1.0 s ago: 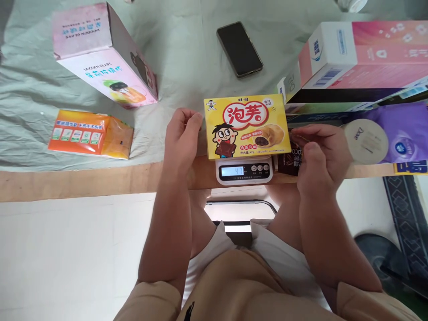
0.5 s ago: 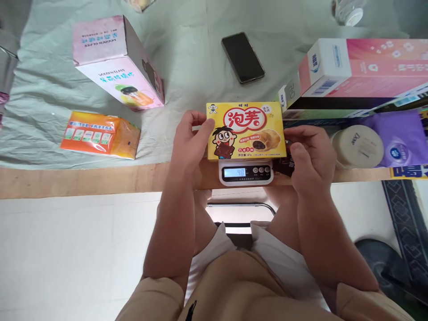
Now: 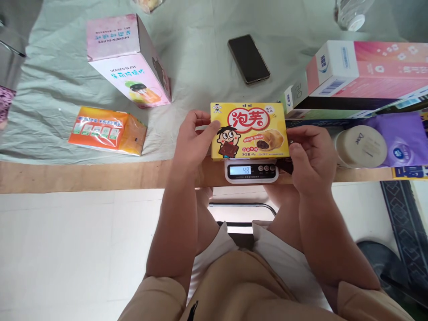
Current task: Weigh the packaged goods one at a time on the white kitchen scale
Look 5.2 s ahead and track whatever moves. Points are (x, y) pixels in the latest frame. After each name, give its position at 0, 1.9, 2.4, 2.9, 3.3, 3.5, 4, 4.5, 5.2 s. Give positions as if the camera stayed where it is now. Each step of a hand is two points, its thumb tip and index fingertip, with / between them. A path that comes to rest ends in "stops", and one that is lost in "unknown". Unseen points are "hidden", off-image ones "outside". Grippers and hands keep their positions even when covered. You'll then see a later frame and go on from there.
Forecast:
yellow cream puff box: (249, 130) hidden outside (376, 44) stops
pink drinking glass box: (129, 62) (129, 62) (129, 62) (129, 62) (129, 62) (129, 62) (135, 64) (150, 55) (266, 101)
left hand: (221, 118)/(211, 122) (191, 98)/(198, 97) (188, 96)/(198, 107) (178, 88)/(192, 111) (125, 85)/(166, 111) (78, 89)/(114, 97) (62, 67)/(85, 54) unknown

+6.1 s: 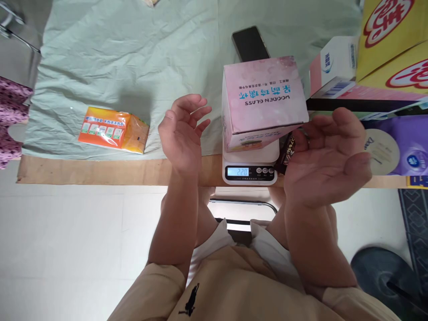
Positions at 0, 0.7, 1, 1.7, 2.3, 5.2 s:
pink drinking glass box: (263, 103) (262, 103) (262, 103) (184, 84) (170, 98) (165, 95)
left hand: (164, 98)/(197, 103) (253, 153)/(227, 86) (250, 152)/(226, 87) (191, 127)/(144, 76) (177, 123)/(137, 79) (189, 119)/(204, 121)
right hand: (365, 143)/(340, 113) (314, 145)/(297, 122) (303, 145)/(292, 122) (287, 148)/(270, 123) (280, 149)/(265, 128) (287, 145)/(299, 108)

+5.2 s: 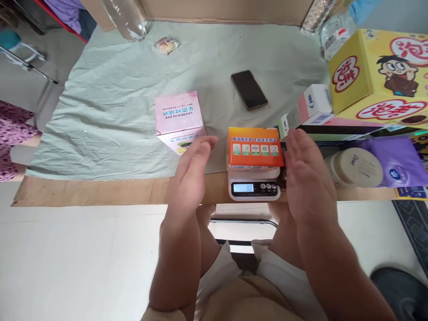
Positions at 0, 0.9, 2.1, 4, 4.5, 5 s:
pink drinking glass box: (181, 121) (181, 121) (181, 121) (181, 121) (105, 140) (68, 166)
orange soap pack: (255, 148) (255, 146) (181, 171) (165, 170) stops
left hand: (204, 141)/(216, 142) (241, 141)/(234, 143) (163, 158)/(166, 173) (128, 131)/(137, 147) (71, 142)/(80, 150) (38, 183)/(44, 173)
right hand: (290, 161)/(296, 132) (280, 156)/(278, 134) (192, 187)/(196, 162) (201, 151)/(217, 124) unknown

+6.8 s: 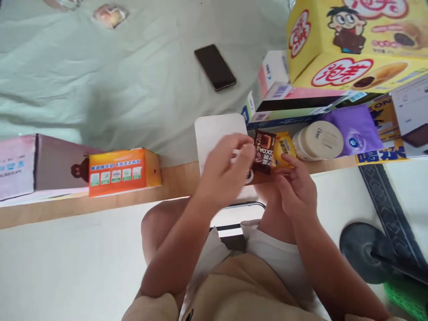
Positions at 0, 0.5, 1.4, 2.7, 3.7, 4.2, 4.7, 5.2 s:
brown cocoa snack packet: (264, 152) (274, 147) (269, 158) (253, 142) (219, 146) stops
right hand: (275, 174)/(279, 157) (275, 166)/(272, 151) (261, 169)/(252, 144) (234, 168)/(243, 134) (210, 163)/(213, 141) (238, 130)/(231, 135) (237, 130)/(230, 137) (229, 130)/(230, 138)

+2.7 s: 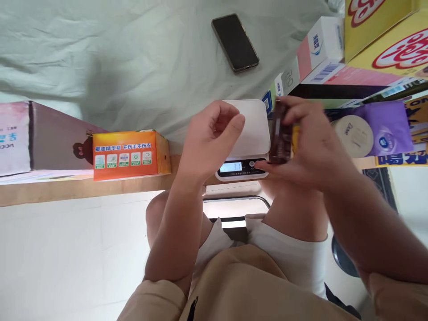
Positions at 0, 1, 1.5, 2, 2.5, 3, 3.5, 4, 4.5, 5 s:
brown cocoa snack packet: (281, 132) (238, 134) (238, 133) (238, 133) (238, 133) (226, 109) (145, 163) (151, 165) (125, 153) (125, 153)
clear-wrapped pastry snack: (276, 158) (276, 158) (276, 158) (276, 158) (276, 158) (276, 158) (276, 158) (276, 158) (284, 154) (292, 151)
left hand: (242, 113)/(241, 124) (233, 134)/(226, 124) (234, 142)/(227, 121) (230, 138)/(226, 129) (227, 133)/(229, 133) (222, 127)/(219, 120) (96, 143)/(96, 170) (93, 141)/(93, 168) (310, 167)/(305, 120) (290, 172)/(299, 138)
right hand: (255, 160)/(271, 122) (227, 152)/(231, 128) (266, 116)/(253, 122) (265, 116)/(252, 125) (255, 115)/(251, 126) (233, 127)/(222, 113) (137, 156)/(102, 160) (132, 145)/(116, 149) (285, 144)/(277, 126) (287, 172)/(296, 131)

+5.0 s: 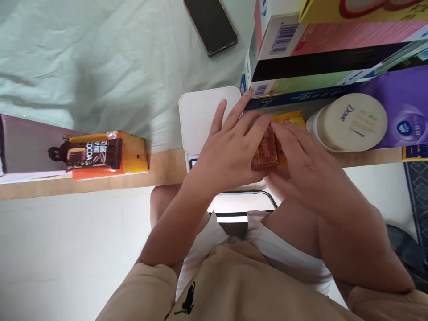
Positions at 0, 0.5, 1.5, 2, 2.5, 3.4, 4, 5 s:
clear-wrapped pastry snack: (265, 148) (277, 149) (187, 131) (206, 128) (184, 114) (121, 126) stops
small yellow soap packet: (291, 127) (291, 127) (291, 127) (291, 127) (291, 127) (290, 132) (289, 136) (210, 121)
left hand: (269, 171)/(277, 132) (266, 157)/(280, 131) (161, 125)/(166, 96) (193, 130)/(194, 125) (149, 123)/(153, 141) outside/(95, 173) (312, 162)/(307, 153) (209, 133)/(210, 120)
right hand: (266, 171)/(264, 124) (273, 163)/(270, 113) (231, 147)/(223, 114) (223, 149)/(219, 114) (179, 134)/(167, 108) (100, 111)/(104, 111) (285, 178)/(299, 155) (210, 154)/(202, 134)

